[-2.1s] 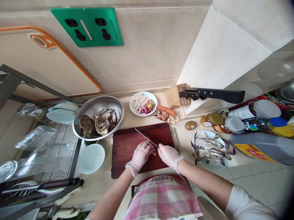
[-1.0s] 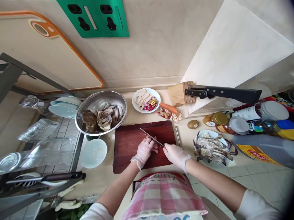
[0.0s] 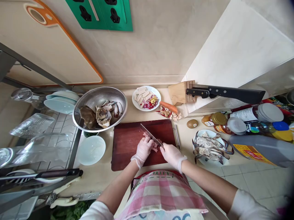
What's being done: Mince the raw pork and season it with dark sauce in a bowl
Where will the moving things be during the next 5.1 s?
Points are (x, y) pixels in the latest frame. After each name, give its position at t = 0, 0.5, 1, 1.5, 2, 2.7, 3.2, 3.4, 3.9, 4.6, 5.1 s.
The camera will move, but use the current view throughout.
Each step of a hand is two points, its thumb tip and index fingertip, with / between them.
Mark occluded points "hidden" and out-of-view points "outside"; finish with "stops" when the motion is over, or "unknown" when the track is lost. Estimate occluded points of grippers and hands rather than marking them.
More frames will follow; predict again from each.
steel cleaver with black handle: (155, 139) (156, 140) (157, 141) (157, 142) (156, 142) (153, 141) (157, 144) (154, 142) (155, 141) (159, 143) (160, 144)
right hand: (164, 148)/(164, 152) (163, 146)/(164, 150) (166, 149)/(167, 152) (165, 150)/(166, 154) (165, 150)/(166, 153) (163, 150)/(163, 153) (162, 151)/(163, 155) (163, 151)/(163, 154) (160, 149)/(160, 152) (169, 151)/(170, 155) (165, 150)/(167, 154)

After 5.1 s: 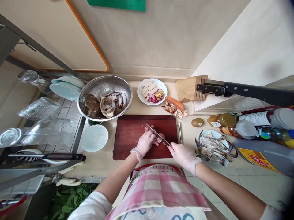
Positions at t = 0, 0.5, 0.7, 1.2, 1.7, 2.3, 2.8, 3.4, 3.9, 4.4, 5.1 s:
steel cleaver with black handle: (162, 139) (155, 134) (157, 135) (156, 137) (152, 130) (160, 140) (154, 134) (159, 139) (157, 137) (157, 137) (156, 139)
left hand: (156, 139)/(157, 139) (154, 139)/(155, 141) (153, 139)/(156, 141) (152, 139)/(156, 142) (152, 140)/(155, 142) (153, 141)/(158, 140) (153, 139)/(157, 140) (151, 140)/(156, 143) (151, 146)/(152, 142) (146, 141)/(150, 138) (147, 140)/(151, 139)
right hand: (166, 145)/(168, 149) (162, 143)/(163, 145) (163, 144)/(163, 146) (160, 143)/(161, 146) (157, 140)/(158, 143) (165, 148)/(166, 152) (162, 145)/(163, 148) (163, 146)/(165, 149) (162, 145)/(164, 149) (162, 145)/(163, 148) (162, 148)/(164, 151)

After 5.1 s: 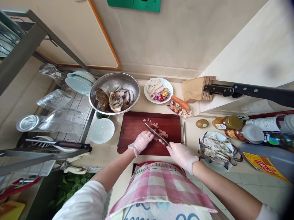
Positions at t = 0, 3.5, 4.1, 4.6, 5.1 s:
steel cleaver with black handle: (160, 137) (158, 135) (162, 132) (165, 144) (164, 145)
left hand: (151, 137)/(154, 137) (152, 138)/(155, 138) (157, 139)/(160, 140) (147, 122)/(150, 121) unknown
right hand: (165, 145)/(167, 149) (161, 142)/(163, 147) (164, 139)/(164, 143) (176, 152)/(176, 154) (174, 144)/(173, 144)

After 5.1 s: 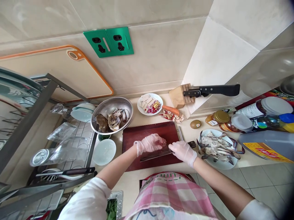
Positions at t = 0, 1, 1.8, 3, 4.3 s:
steel cleaver with black handle: (164, 152) (174, 163) (171, 146) (169, 143) (165, 143)
right hand: (173, 150)/(172, 149) (186, 164)/(182, 162) (178, 155)/(177, 157) (176, 153)/(177, 156) (171, 150)/(172, 153)

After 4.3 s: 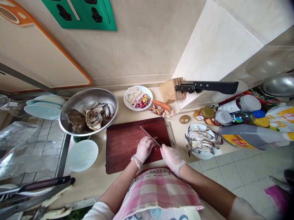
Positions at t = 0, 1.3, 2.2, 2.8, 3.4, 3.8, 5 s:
left hand: (154, 142)/(155, 143) (152, 144)/(153, 143) (152, 144)/(153, 144) (150, 143)/(151, 142) (150, 145)/(151, 144) stops
right hand: (161, 147)/(162, 150) (161, 148)/(162, 151) (160, 149)/(161, 152) (159, 150)/(160, 152) (158, 149)/(159, 152) (157, 150)/(158, 153) (156, 151)/(157, 153)

